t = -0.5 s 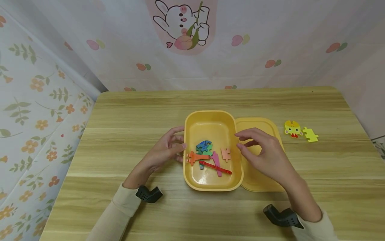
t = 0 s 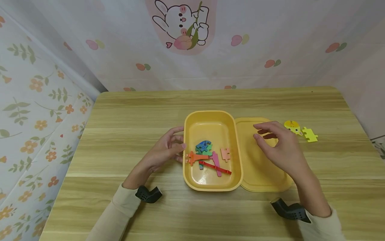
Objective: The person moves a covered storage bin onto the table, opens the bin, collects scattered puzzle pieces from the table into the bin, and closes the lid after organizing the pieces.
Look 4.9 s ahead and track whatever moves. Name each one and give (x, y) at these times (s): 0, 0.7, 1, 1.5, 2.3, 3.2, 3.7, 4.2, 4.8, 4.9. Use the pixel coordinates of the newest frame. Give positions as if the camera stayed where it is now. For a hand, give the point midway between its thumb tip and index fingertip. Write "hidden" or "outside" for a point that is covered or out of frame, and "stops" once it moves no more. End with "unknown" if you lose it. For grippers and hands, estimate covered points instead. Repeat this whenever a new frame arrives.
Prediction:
yellow giraffe head puzzle piece: (293, 127) (293, 127) (293, 127) (291, 129) (290, 129) (289, 128) (290, 125) (281, 123) (266, 124) (264, 125)
right hand: (257, 133) (278, 128) (284, 127) (290, 129) (290, 129) (289, 128) (290, 123) (282, 122) (269, 124) (267, 125)

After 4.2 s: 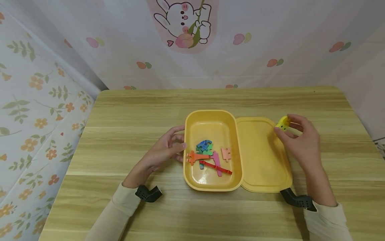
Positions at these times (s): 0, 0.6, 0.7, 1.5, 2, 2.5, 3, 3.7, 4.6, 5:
yellow giraffe head puzzle piece: (283, 124) (268, 125) (266, 126) (254, 130) (243, 134) (236, 138) (228, 145) (227, 147) (222, 150) (222, 150)
right hand: (284, 123) (271, 125) (268, 125) (257, 129) (248, 132) (238, 138) (229, 148) (226, 150) (245, 137) (259, 132)

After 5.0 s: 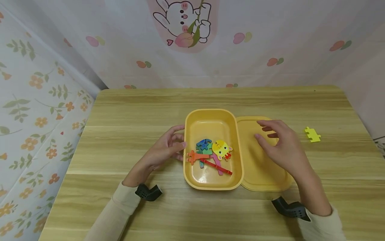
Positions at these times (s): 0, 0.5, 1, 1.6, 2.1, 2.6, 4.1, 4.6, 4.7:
yellow giraffe body puzzle piece: (313, 135) (313, 135) (313, 135) (313, 135) (312, 135) (312, 134) (307, 128) (302, 126) (300, 126)
right hand: (259, 131) (275, 126) (289, 124) (306, 125) (316, 128) (316, 131) (312, 126) (303, 127) (301, 127)

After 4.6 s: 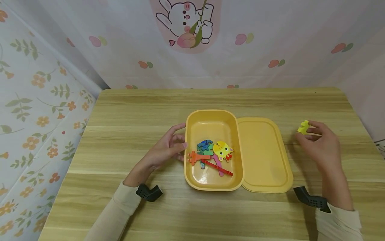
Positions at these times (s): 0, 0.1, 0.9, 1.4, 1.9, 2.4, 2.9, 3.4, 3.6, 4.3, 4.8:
yellow giraffe body puzzle piece: (304, 127) (302, 127) (285, 127) (274, 130) (264, 131) (248, 135) (231, 145) (226, 151) (225, 151) (225, 158) (225, 158)
right hand: (305, 128) (302, 128) (285, 129) (276, 130) (268, 131) (250, 135) (234, 147) (226, 153) (225, 153) (230, 147) (237, 140)

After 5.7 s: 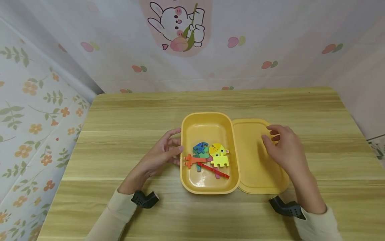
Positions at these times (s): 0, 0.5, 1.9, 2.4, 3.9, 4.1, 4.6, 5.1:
yellow bin lid: (259, 156) (259, 156) (261, 157) (266, 161) (274, 152) (280, 149) (266, 148) (238, 151)
right hand: (267, 133) (272, 142) (280, 140) (281, 141) (295, 128) (300, 126) (287, 125) (262, 131)

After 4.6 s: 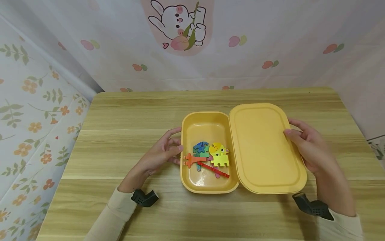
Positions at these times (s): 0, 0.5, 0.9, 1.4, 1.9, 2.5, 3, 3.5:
yellow bin lid: (266, 148) (238, 151) (226, 154) (214, 156) (210, 153) (210, 151) (210, 151) hidden
right hand: (287, 125) (262, 131) (251, 137) (240, 141) (236, 139) (235, 138) (236, 133) unknown

